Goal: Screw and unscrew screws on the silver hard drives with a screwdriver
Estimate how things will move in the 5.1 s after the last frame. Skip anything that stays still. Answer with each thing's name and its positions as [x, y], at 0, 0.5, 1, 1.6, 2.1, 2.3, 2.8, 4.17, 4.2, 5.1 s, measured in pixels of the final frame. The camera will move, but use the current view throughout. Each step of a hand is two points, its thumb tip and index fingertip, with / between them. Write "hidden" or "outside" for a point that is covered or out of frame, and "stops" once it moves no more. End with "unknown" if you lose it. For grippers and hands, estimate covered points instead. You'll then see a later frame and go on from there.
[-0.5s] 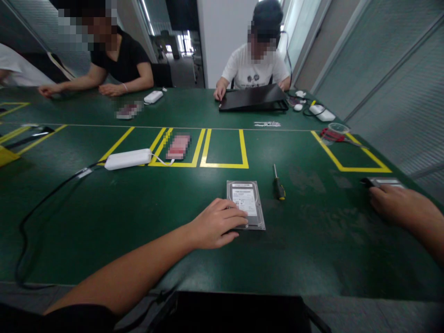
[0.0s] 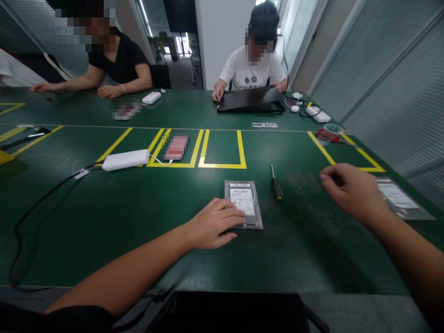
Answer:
left hand: [235, 235]/[246, 223] [235, 237]/[246, 223] [236, 227]/[241, 223] [239, 221]/[244, 216] [235, 214]/[239, 211] [235, 215]/[239, 213] [234, 218]/[239, 216] [244, 212]/[247, 212] [245, 212]/[248, 212] [265, 227]/[264, 227]
right hand: [323, 177]/[323, 179] [265, 193]/[259, 194] [257, 205]/[255, 208] [245, 217]/[244, 221] [247, 215]/[238, 215] [251, 211]/[245, 211] [261, 200]/[256, 199] [262, 200]/[256, 198] [262, 200]/[257, 198] [265, 195]/[260, 195]

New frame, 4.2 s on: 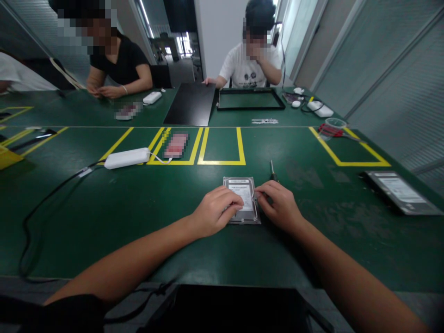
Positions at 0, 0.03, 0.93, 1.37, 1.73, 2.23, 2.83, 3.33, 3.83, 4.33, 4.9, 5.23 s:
left hand: [240, 206]/[243, 207] [241, 206]/[244, 207] [263, 222]/[262, 222] [262, 221]/[259, 222] [258, 219]/[258, 219] [263, 221]/[262, 222] [261, 220]/[264, 221] [260, 218]/[259, 219] [262, 218]/[257, 220] [263, 221]/[259, 223] stops
right hand: [259, 195]/[254, 194] [260, 195]/[254, 194] [263, 190]/[258, 190] [270, 185]/[270, 187] stops

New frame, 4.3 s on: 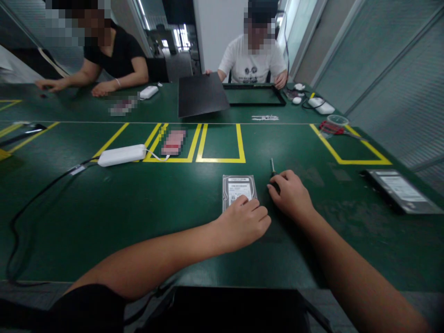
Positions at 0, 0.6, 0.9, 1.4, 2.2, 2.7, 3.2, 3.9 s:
black and yellow screwdriver: [273, 174] [273, 174] [273, 174] [273, 174] [273, 174] [284, 174] [290, 167] [296, 176]
left hand: [265, 221]/[260, 223] [264, 223]/[259, 225] [264, 222]/[259, 224] [264, 221]/[260, 223] [264, 221]/[259, 222] [263, 222]/[259, 222] [259, 222]/[257, 222] [253, 236]/[258, 228]
right hand: [271, 185]/[272, 183] [270, 185]/[272, 183] [271, 185]/[272, 183] [270, 185]/[272, 183] [272, 186]/[271, 179] [286, 179]/[281, 173] [291, 172]/[291, 165] [306, 169]/[301, 162]

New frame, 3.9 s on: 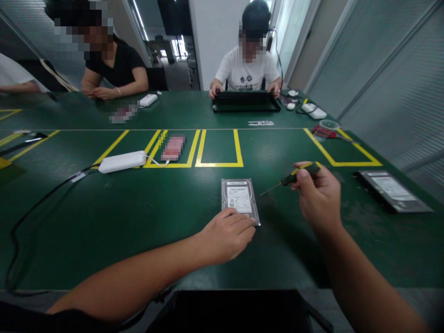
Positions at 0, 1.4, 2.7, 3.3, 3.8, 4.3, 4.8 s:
black and yellow screwdriver: [291, 179] [293, 214] [292, 227] [292, 234] [293, 231] [291, 224] [287, 214]
right hand: [299, 172]/[295, 166] [295, 212]/[296, 201] [290, 235]/[313, 219] [301, 243]/[317, 231] [304, 237]/[318, 218] [299, 231]/[313, 214] [296, 219]/[300, 201]

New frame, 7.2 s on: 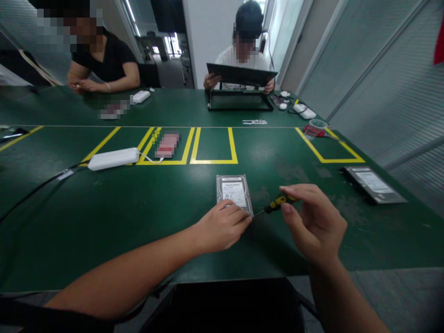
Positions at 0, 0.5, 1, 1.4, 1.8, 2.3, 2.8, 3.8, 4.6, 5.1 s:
left hand: [244, 230]/[252, 220] [244, 230]/[252, 219] [244, 230]/[252, 220] [244, 229]/[252, 220] [246, 226]/[250, 221] [247, 223]/[249, 221] [247, 224]/[248, 221] [247, 224]/[251, 220] [248, 225]/[251, 220] [254, 219]/[252, 216]

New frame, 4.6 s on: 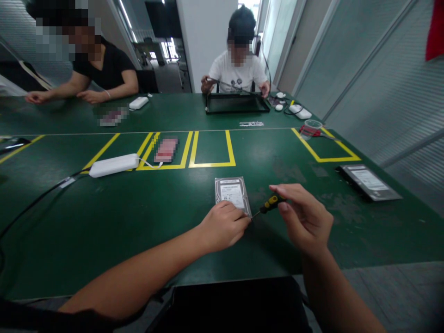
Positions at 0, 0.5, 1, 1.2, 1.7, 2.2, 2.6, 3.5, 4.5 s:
black and yellow screwdriver: [268, 205] [269, 207] [269, 206] [268, 206] [270, 205] [270, 206] [287, 190] [273, 181] [273, 188]
left hand: [246, 226]/[249, 222] [253, 220]/[250, 217] [252, 220]/[249, 217] [252, 220]/[250, 217] [252, 220]/[249, 217] [252, 219]/[249, 217] [241, 214]/[239, 212] [212, 200]/[216, 178] [207, 207]/[213, 186]
right hand: [281, 207]/[279, 192] [274, 210]/[278, 194] [275, 208]/[273, 189] [275, 209]/[273, 188] [271, 210]/[270, 186] [273, 212]/[278, 195] [285, 199]/[288, 185] [279, 201]/[264, 194] [226, 228]/[229, 188]

